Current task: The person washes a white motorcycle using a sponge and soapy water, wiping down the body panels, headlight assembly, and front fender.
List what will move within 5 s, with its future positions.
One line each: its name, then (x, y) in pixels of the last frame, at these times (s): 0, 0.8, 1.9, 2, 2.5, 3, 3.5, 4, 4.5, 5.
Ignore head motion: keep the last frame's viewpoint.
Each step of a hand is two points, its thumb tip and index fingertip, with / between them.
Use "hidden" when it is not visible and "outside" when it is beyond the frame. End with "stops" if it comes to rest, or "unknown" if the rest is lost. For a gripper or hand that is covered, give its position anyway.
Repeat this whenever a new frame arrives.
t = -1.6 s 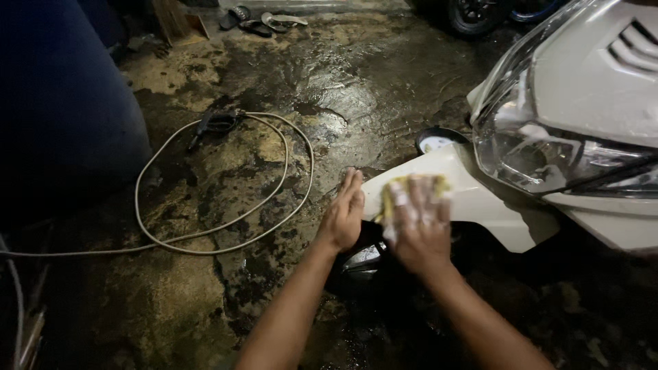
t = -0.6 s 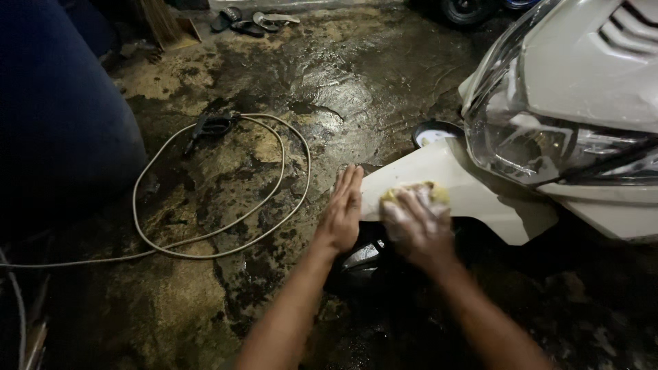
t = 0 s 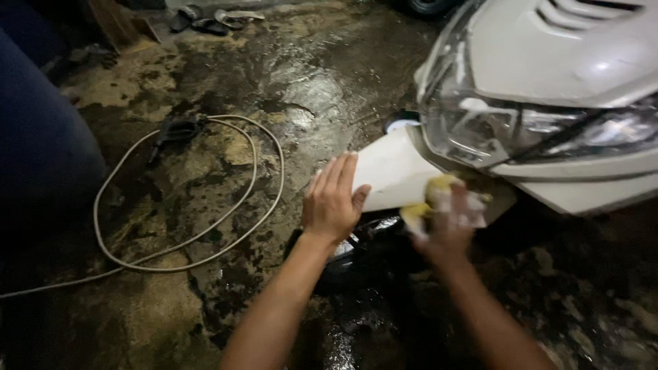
yellow soapy sponge cloth: (440, 202) (402, 168) (551, 134) (651, 117) outside outside (577, 153) (550, 196) (570, 197) (642, 188)
motorcycle front wheel with white fender: (396, 180) (378, 179) (400, 176) (400, 174) (403, 175) (408, 175) (404, 176) (400, 178) (397, 177) (406, 176)
left hand: (370, 188)/(353, 155) (330, 178)/(330, 164) (399, 163)/(364, 144) (393, 162)/(366, 145) (386, 164)/(366, 148) (394, 166)/(367, 145) (395, 168)/(368, 147) (387, 168)/(365, 148) (387, 166)/(365, 145) (389, 166)/(370, 145)
right hand: (414, 219)/(437, 192) (390, 182)/(385, 170) (508, 168)/(528, 121) (567, 140)/(609, 96) (572, 113)/outside (623, 117)/outside (502, 181)/(540, 150) (488, 208)/(553, 194) (507, 204)/(605, 194) (585, 216)/(594, 194)

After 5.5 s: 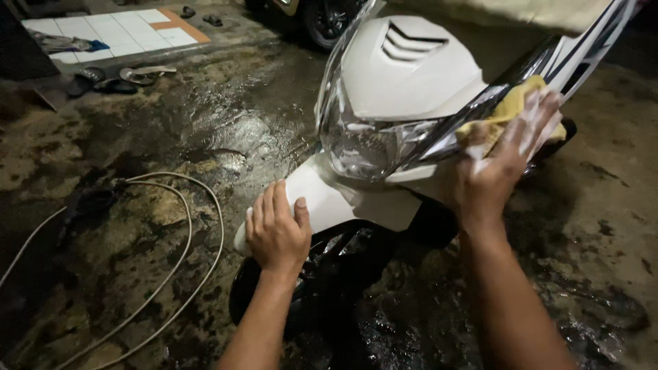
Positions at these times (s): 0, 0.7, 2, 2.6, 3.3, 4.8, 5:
yellow soapy sponge cloth: (510, 115) (492, 152) (382, 88) (352, 97) (402, 60) (354, 92) (388, 104)
left hand: (302, 197)/(282, 180) (302, 198)/(282, 181) (299, 208)/(275, 187) (280, 210)/(261, 197) (274, 216)/(260, 199) (289, 217)/(257, 202) (292, 220)/(258, 203)
right hand: (490, 119)/(551, 94) (429, 182)/(469, 146) (351, 128)/(340, 89) (341, 123)/(329, 111) (355, 86)/(361, 59) (323, 124)/(307, 95) (387, 158)/(343, 103)

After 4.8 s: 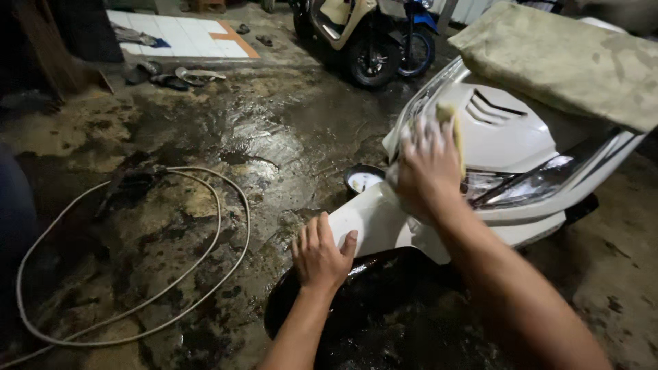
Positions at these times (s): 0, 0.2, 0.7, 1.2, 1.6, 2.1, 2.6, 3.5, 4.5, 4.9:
yellow soapy sponge cloth: (437, 139) (472, 155) (458, 156) (458, 163) (433, 174) (484, 186) (508, 181) (508, 143) (526, 142) (541, 152)
left hand: (357, 233)/(325, 214) (358, 236)/(325, 215) (360, 234)/(336, 207) (368, 245)/(344, 211) (359, 252)/(327, 216) (364, 258)/(322, 217) (363, 255)/(322, 217) (367, 261)/(329, 211) (377, 263)/(340, 211) (377, 267)/(341, 215)
right hand: (403, 159)/(394, 133) (458, 199)/(435, 147) (420, 204)/(411, 151) (433, 215)/(419, 167) (404, 206)/(397, 169) (437, 209)/(460, 177) (459, 177)/(508, 147) (464, 159)/(506, 119) (495, 166)/(543, 125) (515, 170)/(572, 134)

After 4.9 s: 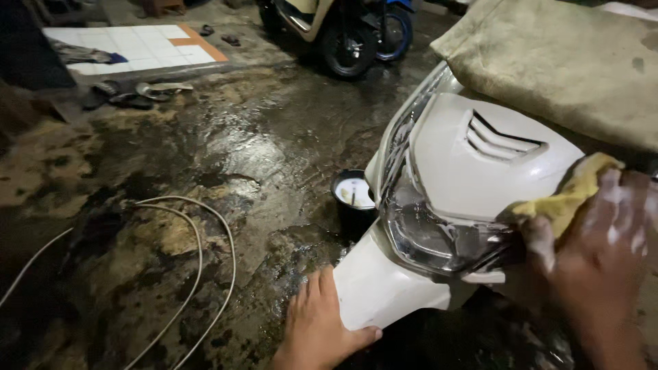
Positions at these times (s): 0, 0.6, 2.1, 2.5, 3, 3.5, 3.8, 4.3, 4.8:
yellow soapy sponge cloth: (576, 195) (599, 206) (425, 180) (458, 134) (430, 136) (417, 178) (472, 165) (444, 136) (465, 197)
motorcycle front wheel with white fender: (380, 286) (379, 285) (361, 278) (360, 278) (356, 272) stops
left hand: (380, 333)/(329, 268) (376, 326)/(346, 241) (352, 342)/(327, 265) (347, 344)/(327, 267) (343, 342)/(324, 264) (340, 336)/(323, 258) (340, 335)/(325, 264) (341, 341)/(324, 263) (337, 338)/(322, 263)
right hand: (541, 217)/(618, 174) (556, 241)/(633, 185) (380, 207)/(383, 175) (425, 139)/(416, 126) (372, 148)/(400, 114) (376, 190)/(386, 159) (425, 160)/(435, 152) (385, 142)/(410, 113) (409, 201)/(453, 152)

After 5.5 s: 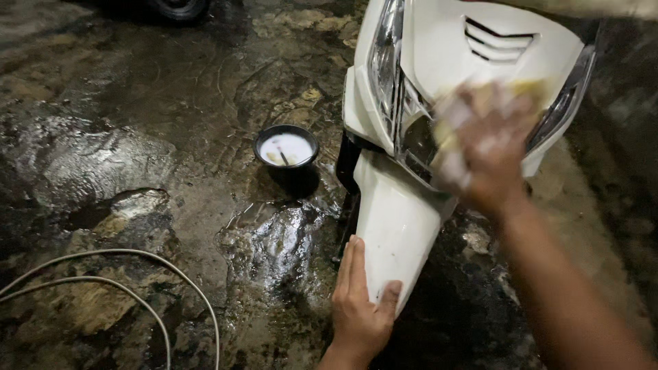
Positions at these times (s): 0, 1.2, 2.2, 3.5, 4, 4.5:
yellow soapy sponge cloth: (485, 121) (404, 231) (389, 275) (374, 232) (406, 236) (471, 269)
motorcycle front wheel with white fender: (396, 228) (388, 237) (396, 226) (395, 230) (437, 248) (464, 260)
left hand: (394, 282)/(357, 242) (379, 332)/(322, 294) (382, 344)/(335, 304) (358, 315)/(343, 298) unknown
right hand: (451, 146)/(432, 121) (376, 274)/(364, 247) (364, 338)/(352, 306) (382, 275)/(358, 258) (370, 286)/(368, 248) (445, 296)/(430, 255)

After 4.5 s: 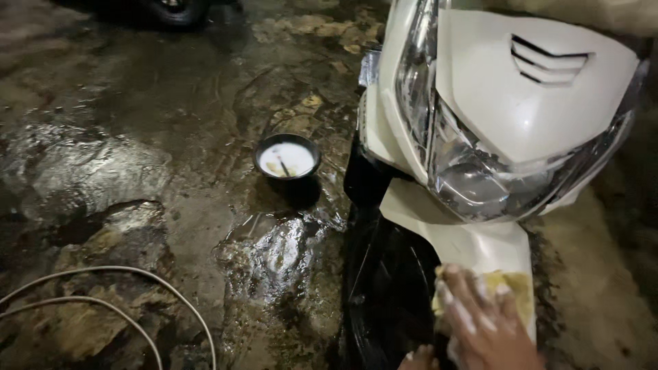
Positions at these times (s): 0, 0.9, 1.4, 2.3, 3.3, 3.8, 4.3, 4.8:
yellow soapy sponge cloth: (485, 295) (522, 290) (526, 265) (546, 276) (482, 242) (473, 236) (579, 240) (601, 118)
motorcycle front wheel with white fender: (468, 272) (488, 270) (507, 264) (510, 261) (506, 255) stops
left hand: (440, 366)/(441, 359) outside/(464, 361) (422, 326)/(421, 283) (407, 298)/(394, 256) (385, 244)/(378, 205) (436, 189)/(415, 135) (453, 174)/(416, 111) (422, 143)/(392, 95)
right hand: (457, 322)/(440, 278) (492, 326)/(500, 271) (501, 296)/(490, 251) (516, 305)/(516, 265) (472, 273)/(454, 233) (461, 266)/(441, 233) (575, 253)/(605, 224) (578, 127)/(591, 88)

